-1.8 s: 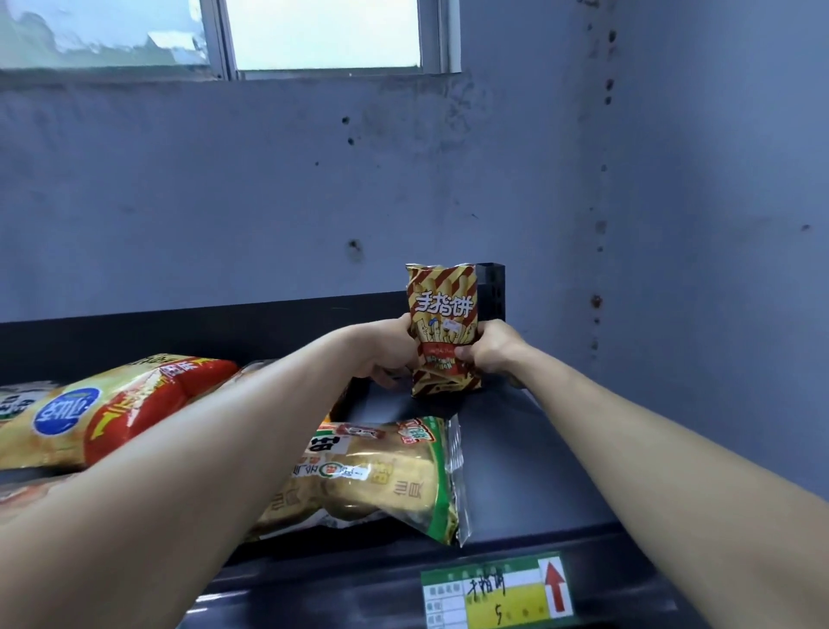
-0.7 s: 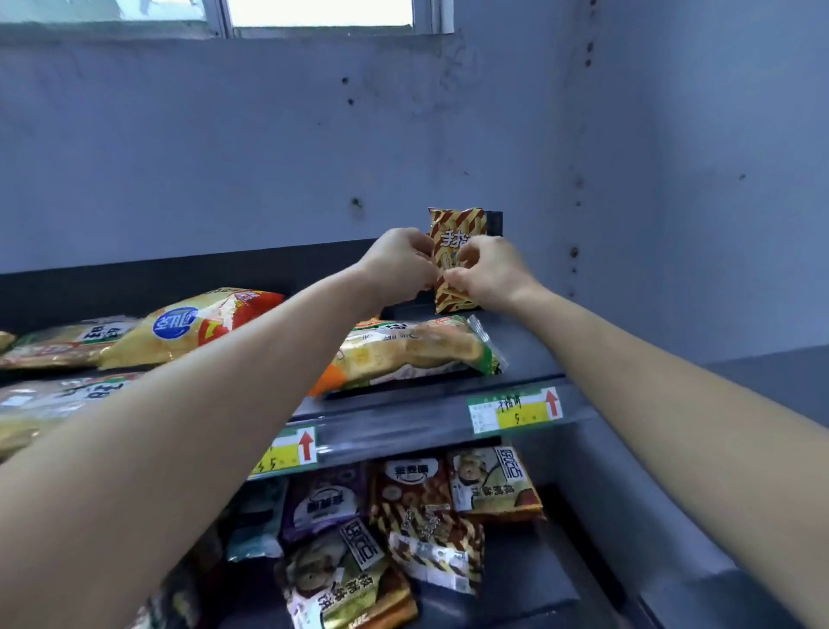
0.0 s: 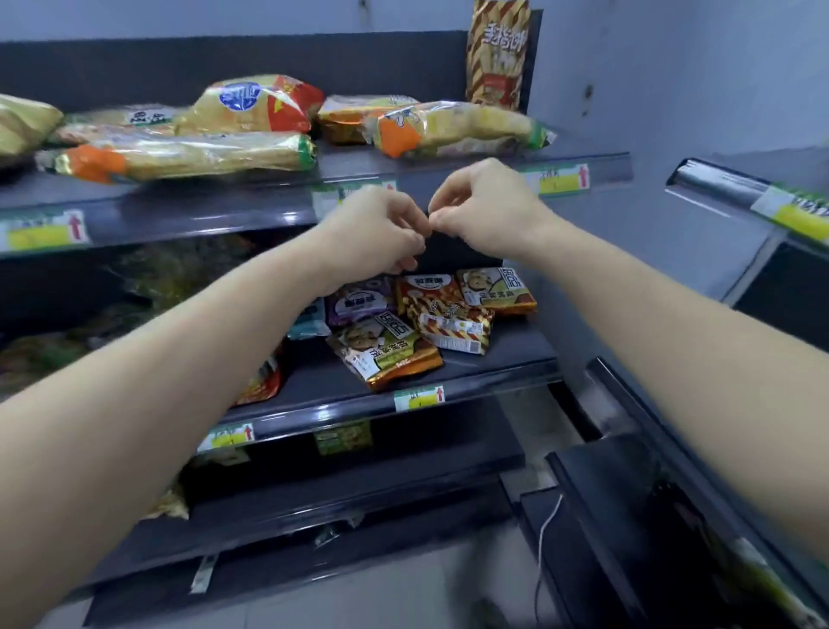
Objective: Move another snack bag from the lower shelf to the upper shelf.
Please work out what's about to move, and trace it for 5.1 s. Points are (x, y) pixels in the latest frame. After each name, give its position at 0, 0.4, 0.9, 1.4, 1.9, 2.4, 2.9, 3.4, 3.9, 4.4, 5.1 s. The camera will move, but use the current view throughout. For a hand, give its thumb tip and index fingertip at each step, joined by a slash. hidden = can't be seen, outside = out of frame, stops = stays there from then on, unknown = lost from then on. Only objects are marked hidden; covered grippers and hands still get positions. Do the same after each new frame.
red and yellow striped biscuit bag: (448, 320) (448, 320) (448, 320) (458, 339) (459, 335) (463, 330) (508, 319) (589, 120) (565, 5) (522, 53) (516, 53)
left hand: (419, 242)/(431, 237) (430, 311)/(436, 308) (451, 321)/(453, 321) (454, 319)/(445, 325) (456, 324)/(445, 330) (453, 337)/(457, 334) (498, 315)/(497, 318) (568, 117)/(579, 116) (554, 3)/outside (512, 63)/(519, 57) (510, 61)/(511, 49)
right hand: (431, 212)/(425, 215) (464, 302)/(467, 301) (477, 310)/(479, 309) (466, 321)/(469, 325) (455, 331)/(465, 328) (468, 333)/(469, 332) (527, 298)/(538, 330) (627, 65)/(639, 123) (581, 4)/(588, 16) (534, 64)/(538, 64) (533, 64)/(537, 57)

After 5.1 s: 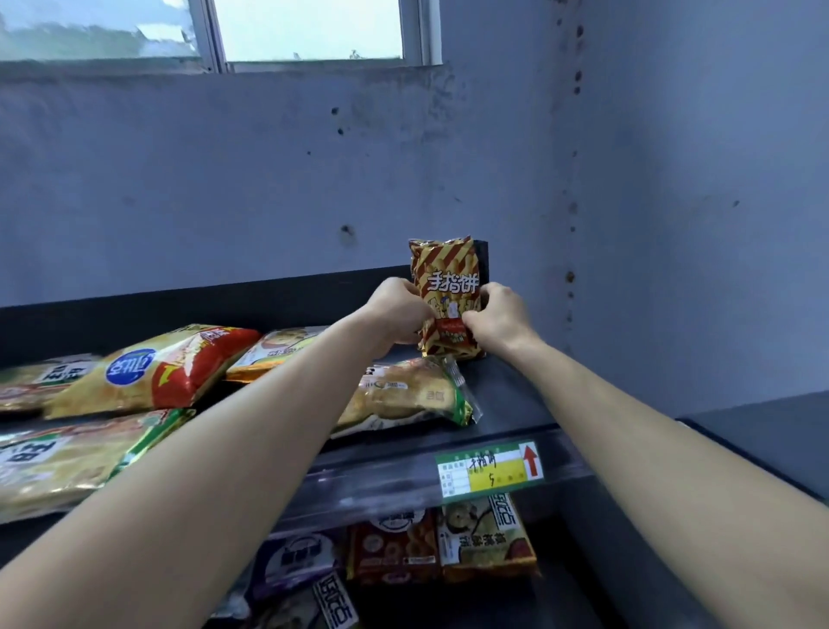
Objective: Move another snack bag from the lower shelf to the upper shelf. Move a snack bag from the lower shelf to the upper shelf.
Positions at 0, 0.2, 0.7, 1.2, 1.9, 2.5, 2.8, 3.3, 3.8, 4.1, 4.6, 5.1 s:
left hand: (432, 314)/(435, 300) (425, 317)/(433, 302) (302, 489)/(319, 484) outside outside outside outside outside outside outside outside outside
right hand: (466, 308)/(472, 298) (453, 313)/(455, 300) (365, 462)/(349, 455) outside outside outside outside outside outside outside outside outside

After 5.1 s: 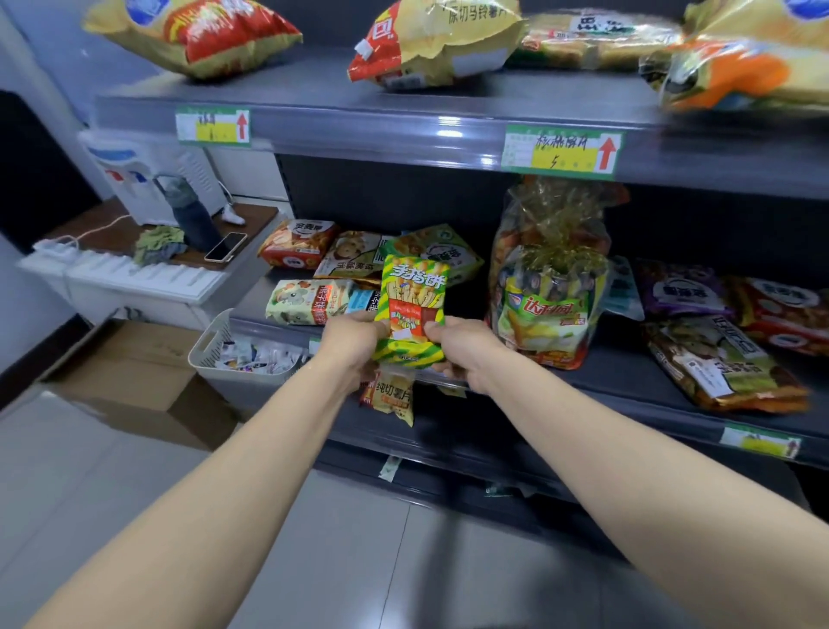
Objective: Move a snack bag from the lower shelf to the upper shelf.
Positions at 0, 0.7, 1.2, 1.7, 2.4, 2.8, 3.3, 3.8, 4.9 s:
green and yellow striped biscuit bag: (412, 311) (522, 333) outside hidden outside outside outside outside outside
left hand: (390, 326)/(386, 320) (541, 349)/(527, 378) outside unknown
right hand: (426, 320)/(419, 325) (610, 390)/(578, 345) outside unknown

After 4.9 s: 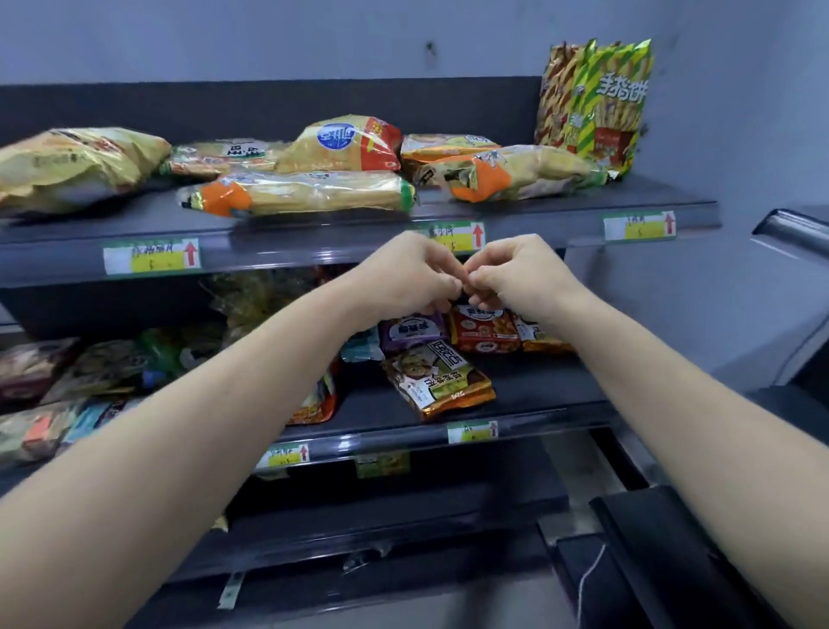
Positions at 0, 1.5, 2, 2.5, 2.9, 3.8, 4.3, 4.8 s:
walnut cookie pack: (438, 377) (435, 381) (422, 384) (320, 391) (147, 382) outside outside outside
left hand: (457, 285)/(471, 285) (419, 356)/(414, 360) (387, 372)/(379, 363) (247, 393)/(236, 375) (16, 397)/outside outside outside outside
right hand: (478, 281)/(463, 285) (442, 372)/(444, 378) (425, 373)/(449, 372) (319, 393)/(363, 356) (95, 394)/(161, 327) outside outside outside

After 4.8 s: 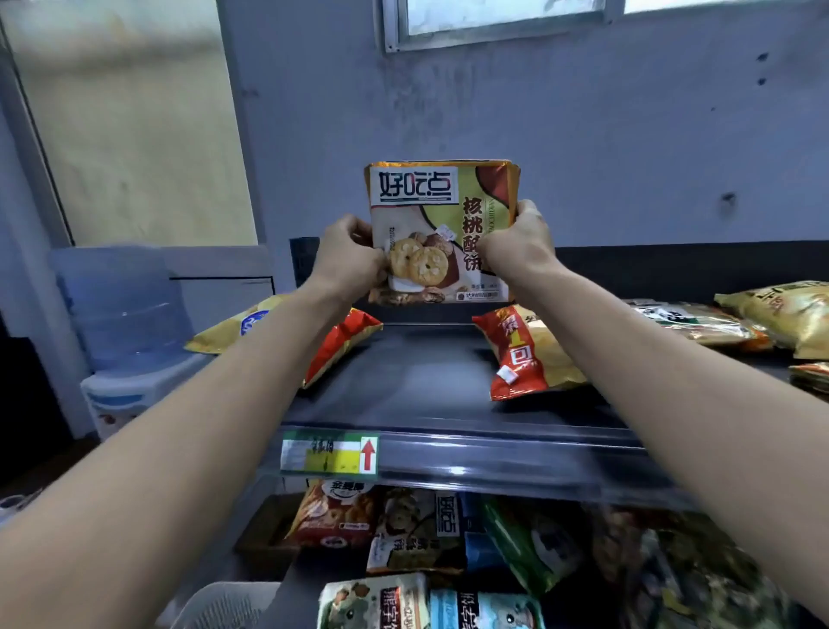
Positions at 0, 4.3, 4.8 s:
walnut cookie pack: (442, 232) (605, 291) (622, 288)
left hand: (388, 252)/(382, 239) (566, 295)/(551, 277) (615, 294)/(606, 270)
right hand: (486, 246)/(498, 213) (676, 282)/(677, 286) (686, 283)/(668, 276)

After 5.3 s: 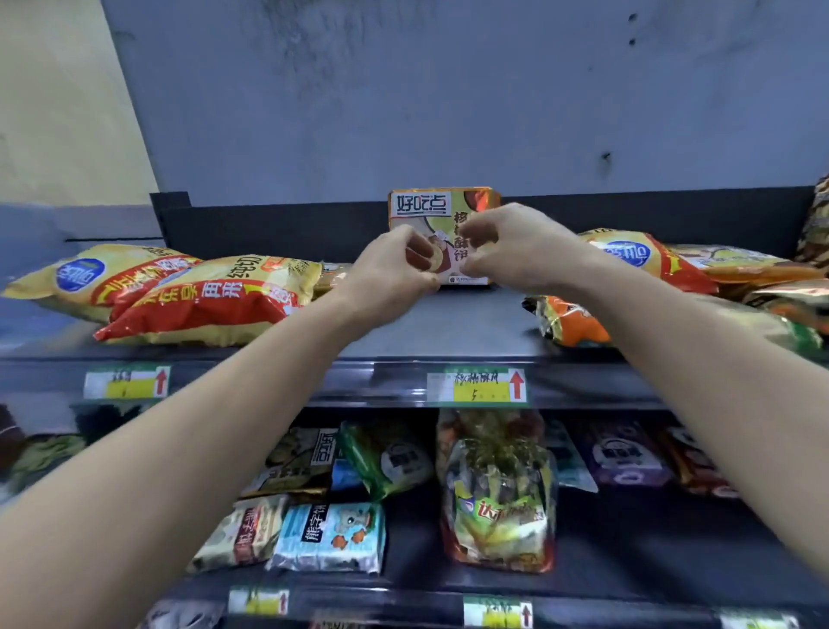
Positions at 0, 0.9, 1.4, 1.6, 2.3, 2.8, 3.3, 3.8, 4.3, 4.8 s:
walnut cookie pack: hidden hidden (812, 473) (812, 473) (812, 473) (812, 473) (813, 470) outside outside outside
left hand: (443, 276)/(436, 255) (444, 481)/(449, 450) (458, 553)/(464, 522) (559, 573)/(563, 546) outside outside outside/(812, 478) outside outside outside
right hand: (462, 255)/(461, 242) (505, 473)/(501, 428) (496, 546)/(489, 500) (601, 563)/(590, 516) outside outside outside outside outside outside

